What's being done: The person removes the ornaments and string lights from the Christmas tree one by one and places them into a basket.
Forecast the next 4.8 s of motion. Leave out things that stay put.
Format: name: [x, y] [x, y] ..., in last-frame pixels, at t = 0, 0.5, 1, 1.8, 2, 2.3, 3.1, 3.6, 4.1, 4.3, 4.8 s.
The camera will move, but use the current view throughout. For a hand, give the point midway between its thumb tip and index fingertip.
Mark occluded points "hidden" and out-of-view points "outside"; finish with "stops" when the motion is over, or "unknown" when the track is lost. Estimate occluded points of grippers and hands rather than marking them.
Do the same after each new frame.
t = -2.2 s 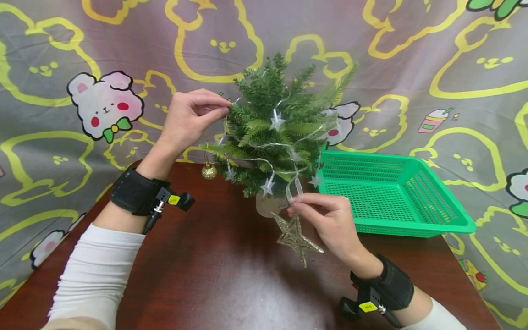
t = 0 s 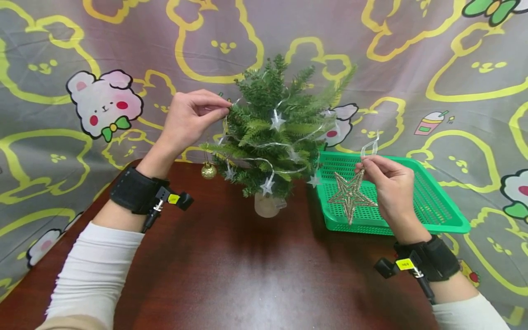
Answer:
gold glitter star ornament: [351, 196] [355, 190] [357, 193] [362, 204] [363, 206] [368, 208] [374, 209] stops
left hand: [229, 107] [229, 107] [229, 108] [229, 108] [228, 107] [229, 108] [228, 108] [231, 108] [233, 112] [234, 114] [241, 121]
right hand: [363, 160] [371, 162] [370, 169] [372, 180] [374, 182] [378, 183] [390, 194] [389, 197] [387, 198] [384, 194] [370, 185]

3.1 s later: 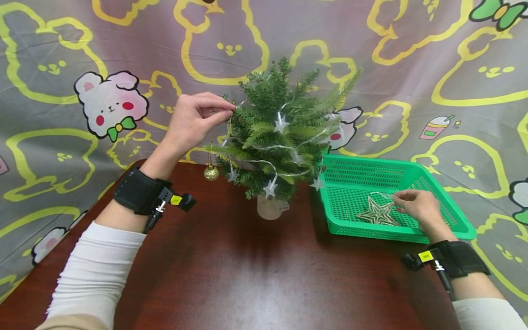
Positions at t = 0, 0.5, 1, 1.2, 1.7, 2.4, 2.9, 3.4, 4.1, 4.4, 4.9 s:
gold glitter ball ornament: [211, 172] [211, 172] [211, 172] [211, 172] [211, 172] [211, 172] [211, 172] [211, 172] [211, 172] [253, 201] [252, 202]
left hand: [233, 110] [235, 110] [237, 113] [239, 116] [245, 123] [250, 125] stops
right hand: [394, 198] [393, 201] [391, 202] [388, 198] [374, 188] [340, 200] [293, 207] [271, 200] [256, 194] [252, 193] [249, 193]

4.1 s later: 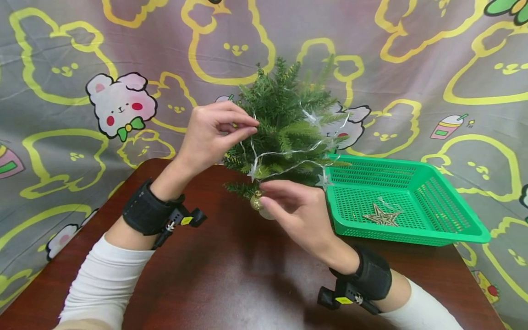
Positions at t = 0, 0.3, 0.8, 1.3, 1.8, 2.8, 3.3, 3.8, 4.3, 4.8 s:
gold glitter ball ornament: [257, 201] [257, 201] [255, 202] [256, 203] [258, 202] [262, 198] [266, 193] [263, 194] [264, 196] [271, 197]
right hand: [260, 194] [257, 193] [254, 193] [253, 193] [255, 189] [261, 181] [266, 175] [262, 176] [263, 178] [269, 181]

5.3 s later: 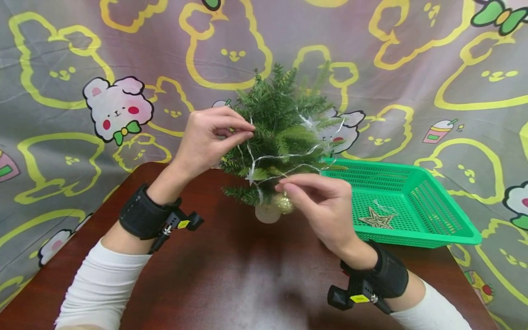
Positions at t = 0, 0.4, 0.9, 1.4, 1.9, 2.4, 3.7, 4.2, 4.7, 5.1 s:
gold glitter ball ornament: [285, 204] [297, 207] [312, 208] [326, 205] [341, 202] [358, 200] [369, 202] [370, 205] [372, 207] [371, 211]
right hand: [283, 187] [295, 187] [311, 190] [328, 187] [343, 185] [361, 184] [371, 190] [370, 194] [371, 196] [368, 199]

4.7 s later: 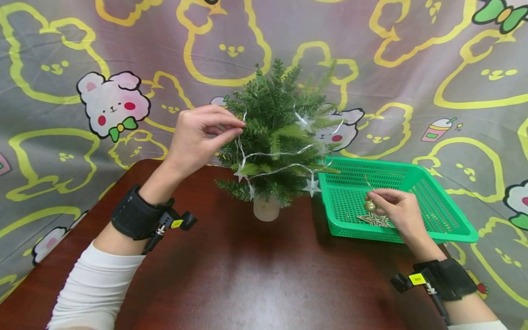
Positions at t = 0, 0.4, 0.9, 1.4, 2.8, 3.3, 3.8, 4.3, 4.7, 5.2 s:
gold glitter ball ornament: [370, 205] [369, 210] [365, 219] hidden hidden hidden hidden hidden hidden hidden
right hand: [369, 194] [366, 198] [361, 211] [363, 224] [364, 202] [359, 170] [344, 133] [312, 121] [301, 118] [291, 117]

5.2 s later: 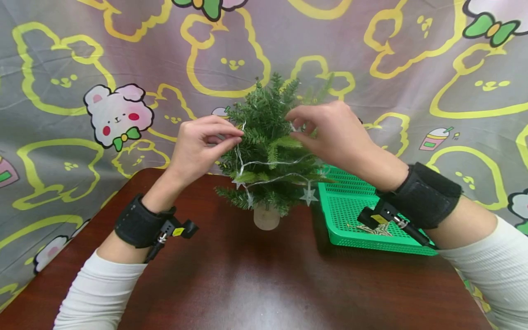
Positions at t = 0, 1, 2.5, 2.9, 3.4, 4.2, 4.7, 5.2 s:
left hand: [242, 136] [237, 134] [231, 128] [234, 128] [237, 128] [246, 136] [237, 135] [206, 135]
right hand: [289, 126] [317, 100] [319, 79] [316, 83] [314, 74] [298, 67] [283, 62] [285, 59]

